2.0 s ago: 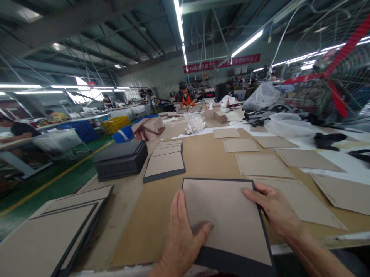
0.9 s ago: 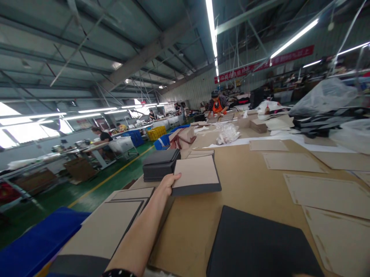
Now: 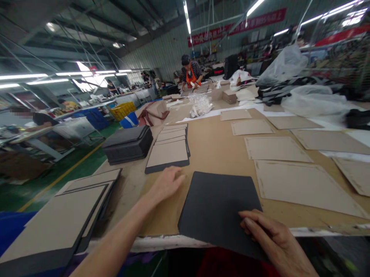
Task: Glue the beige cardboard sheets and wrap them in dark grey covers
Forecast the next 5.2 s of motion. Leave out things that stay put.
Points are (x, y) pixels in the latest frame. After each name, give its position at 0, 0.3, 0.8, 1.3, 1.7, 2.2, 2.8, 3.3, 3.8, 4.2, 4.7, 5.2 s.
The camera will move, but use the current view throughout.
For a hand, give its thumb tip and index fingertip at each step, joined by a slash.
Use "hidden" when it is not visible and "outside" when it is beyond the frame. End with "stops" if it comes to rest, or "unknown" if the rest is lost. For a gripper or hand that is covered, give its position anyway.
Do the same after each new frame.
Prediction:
dark grey cover sheet: (223, 210) (224, 210) (206, 218) (214, 219) stops
beige cardboard sheet: (301, 187) (301, 187) (301, 187) (301, 187) (301, 180) (310, 180) (325, 169) (261, 180) (238, 210) (230, 228) (220, 240) (214, 214)
left hand: (183, 176)/(182, 170) (197, 206)/(192, 191) unknown
right hand: (248, 221)/(238, 216) (259, 214)/(255, 200) (246, 224)/(241, 207) (360, 206)/(357, 200) (352, 210)/(352, 203) outside (332, 201)/(318, 203) (278, 219)/(263, 204) (296, 191)/(282, 173) (273, 212)/(267, 199) (257, 220)/(254, 209) (243, 200)/(242, 194)

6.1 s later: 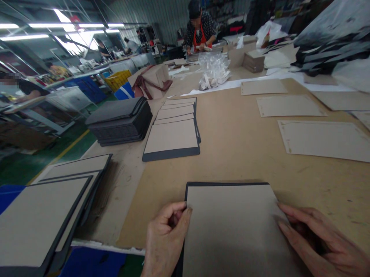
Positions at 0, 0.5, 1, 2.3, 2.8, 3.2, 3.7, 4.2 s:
dark grey cover sheet: (234, 235) (234, 235) (234, 235) (234, 235) (234, 235) (234, 235) (239, 230) (245, 270)
beige cardboard sheet: (234, 231) (232, 227) (231, 225) (241, 231) (241, 231) (241, 231) (240, 228) (247, 274)
left hand: (191, 209)/(189, 209) (192, 208)/(184, 206) (192, 205)/(183, 206) (226, 237)/(215, 205) (224, 236)/(216, 207) (220, 234)/(215, 208) (222, 237)/(216, 208) (185, 239)/(168, 208)
right hand: (281, 226)/(278, 208) (282, 223)/(275, 208) (279, 220)/(273, 206) (261, 189)/(257, 180) (261, 188)/(261, 181) (270, 189)/(264, 180) (266, 198)/(256, 192) (320, 251)/(284, 212)

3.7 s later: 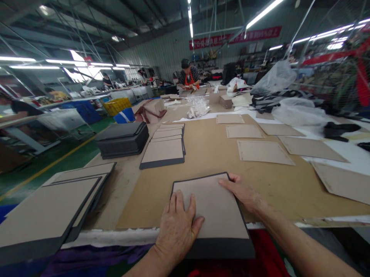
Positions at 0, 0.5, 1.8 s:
dark grey cover sheet: (208, 211) (204, 218) (164, 163)
beige cardboard sheet: (207, 205) (202, 213) (163, 160)
left hand: (197, 218)/(193, 198) (170, 207)/(160, 193) (149, 159)/(145, 157)
right hand: (218, 181)/(217, 183) (224, 186)/(222, 182) unknown

